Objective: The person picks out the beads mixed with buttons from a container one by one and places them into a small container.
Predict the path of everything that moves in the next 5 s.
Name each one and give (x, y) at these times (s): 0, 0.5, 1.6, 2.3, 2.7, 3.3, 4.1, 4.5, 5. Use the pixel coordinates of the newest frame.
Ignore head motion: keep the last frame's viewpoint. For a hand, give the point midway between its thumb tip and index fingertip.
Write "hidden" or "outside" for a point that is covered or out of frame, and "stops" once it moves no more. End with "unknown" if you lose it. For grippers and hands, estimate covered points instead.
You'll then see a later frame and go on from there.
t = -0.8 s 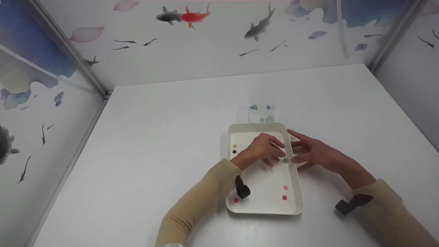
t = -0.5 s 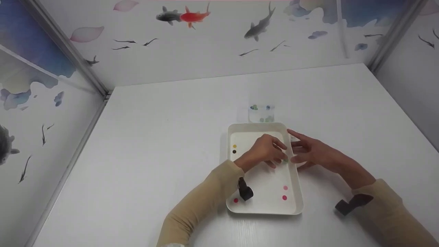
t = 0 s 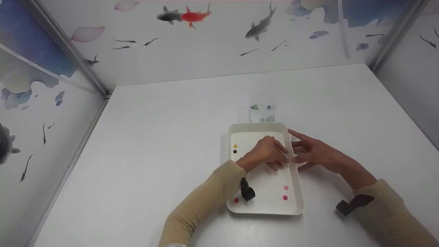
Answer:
left hand: (290, 159) (290, 159) (290, 147) (284, 135) (280, 125) (269, 107) (264, 100) stops

